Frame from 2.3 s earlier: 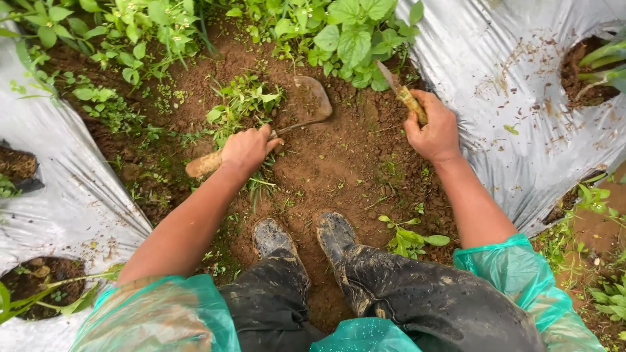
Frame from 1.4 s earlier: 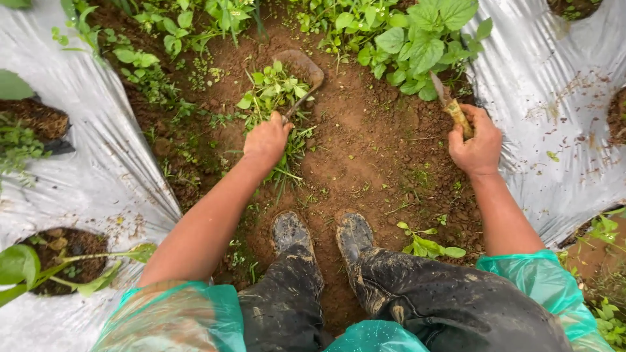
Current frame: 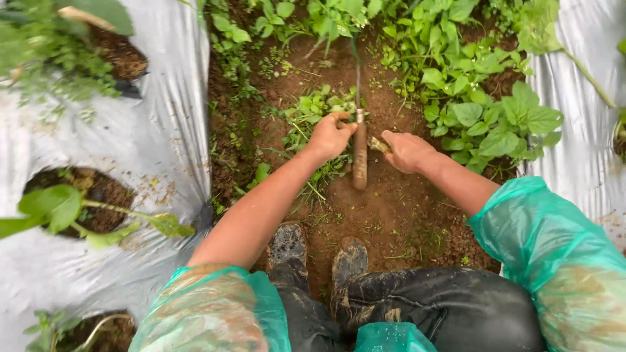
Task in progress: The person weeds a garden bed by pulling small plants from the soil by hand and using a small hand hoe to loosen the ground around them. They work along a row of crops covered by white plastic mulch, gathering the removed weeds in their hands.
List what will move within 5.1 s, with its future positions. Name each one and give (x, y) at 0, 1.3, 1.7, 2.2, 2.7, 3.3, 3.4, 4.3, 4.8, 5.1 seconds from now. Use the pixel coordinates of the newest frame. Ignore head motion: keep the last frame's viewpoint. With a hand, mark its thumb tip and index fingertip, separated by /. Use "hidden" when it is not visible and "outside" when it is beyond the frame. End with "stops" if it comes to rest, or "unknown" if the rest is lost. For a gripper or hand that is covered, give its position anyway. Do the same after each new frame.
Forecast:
small leafy weed sprig: (260, 176) (260, 176) (260, 176) (260, 176) (261, 171) (271, 161) (271, 161) (251, 174) (249, 174) (274, 157)
left hand: (357, 126)/(350, 119) (253, 211)/(250, 188) (240, 187)/(246, 173) (233, 187)/(240, 173) (226, 181)/(238, 167) (226, 178)/(238, 168) (226, 178)/(240, 168) (226, 177)/(239, 167) (228, 173)/(234, 168) (229, 175)/(233, 169)
right hand: (388, 155)/(386, 137) (266, 213)/(264, 191) (288, 204)/(290, 188) (270, 202)/(276, 192) (259, 184)/(271, 178) (268, 172)/(266, 177) (268, 172)/(268, 176) (256, 189)/(249, 188) (243, 188)/(245, 192) (275, 166)/(274, 168)

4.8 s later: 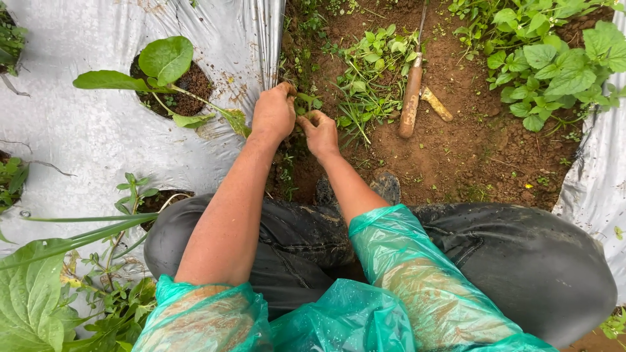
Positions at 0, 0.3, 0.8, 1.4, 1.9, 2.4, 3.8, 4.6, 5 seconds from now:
small leafy weed sprig: (308, 103) (330, 95) (317, 91) (327, 82) (305, 57) (313, 63) (303, 56) hidden hidden
left hand: (291, 97)/(295, 95) (291, 97)/(295, 94) (293, 95)/(296, 94) (288, 95)/(291, 95) (288, 93)/(288, 95) (287, 94)/(288, 96) (277, 70)/(276, 65) (201, 34)/(248, 40) (228, 35)/(235, 45)
right hand: (299, 118)/(300, 122) (328, 107)/(327, 109) (316, 110)/(319, 102) (322, 96)/(320, 88) (299, 74)/(306, 67) (309, 73)/(312, 70) (307, 74)/(324, 61) outside outside

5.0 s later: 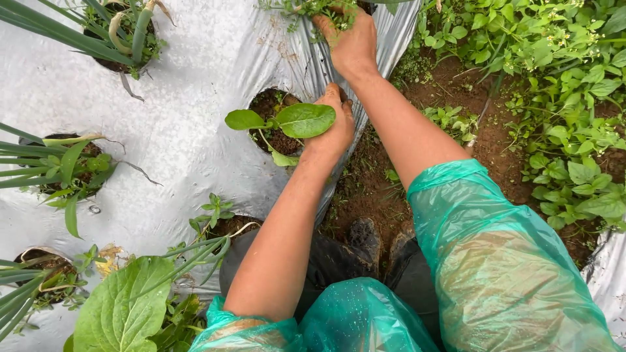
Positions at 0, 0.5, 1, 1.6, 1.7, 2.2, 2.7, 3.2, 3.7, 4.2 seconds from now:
bunch of feathery green weeds: (318, 8) (331, 8) (342, 21) (346, 28) (349, 28) (358, 31) (354, 29) (360, 30) (342, 65) (349, 45)
left hand: (343, 95)/(344, 102) (347, 99)/(342, 105) (346, 94)/(342, 95) (346, 94)/(342, 92) (345, 94)/(342, 92) (345, 94)/(341, 90) (347, 93)/(341, 91) (348, 94)/(342, 91) (348, 92)/(324, 67) (345, 87)/(332, 61)
right hand: (318, 18)/(329, 9) (332, 13)/(347, 17) (341, 20)/(346, 8) (331, 18)/(332, 15) (333, 18)/(332, 13) (341, 22)/(344, 31) (346, 27)/(354, 28) (362, 28)/(364, 44) (357, 74)/(365, 82) (362, 50)/(354, 25)

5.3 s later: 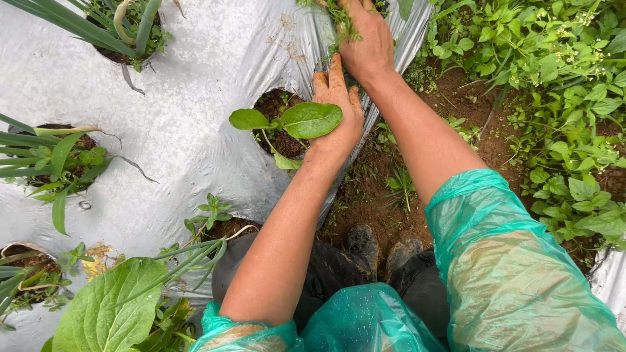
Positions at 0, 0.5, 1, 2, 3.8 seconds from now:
bunch of feathery green weeds: (338, 24) (356, 40) (336, 16) (345, 59) (365, 45)
left hand: (352, 89)/(334, 56) (352, 89)/(333, 56) (350, 89)/(335, 56) (352, 91)/(338, 58) (365, 93)/(330, 47)
right hand: (359, 34)/outside (355, 42)/(367, 21) (354, 29)/(349, 6) (339, 9)/(342, 10) (368, 36)/(355, 22)

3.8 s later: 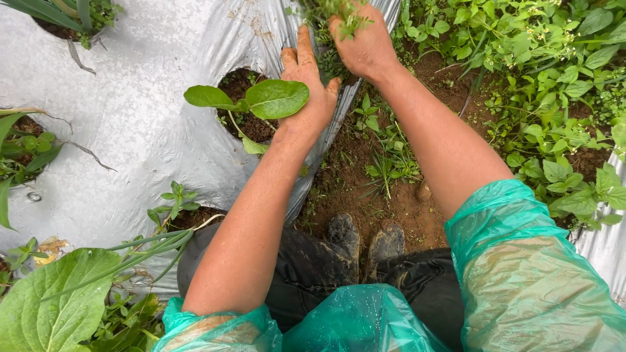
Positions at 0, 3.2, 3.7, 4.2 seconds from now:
bunch of feathery green weeds: (335, 24) (319, 33) (319, 31) (320, 26)
left hand: (338, 76)/(298, 27) (306, 50)/(307, 38) (305, 50)/(305, 35) (302, 44)/(302, 32)

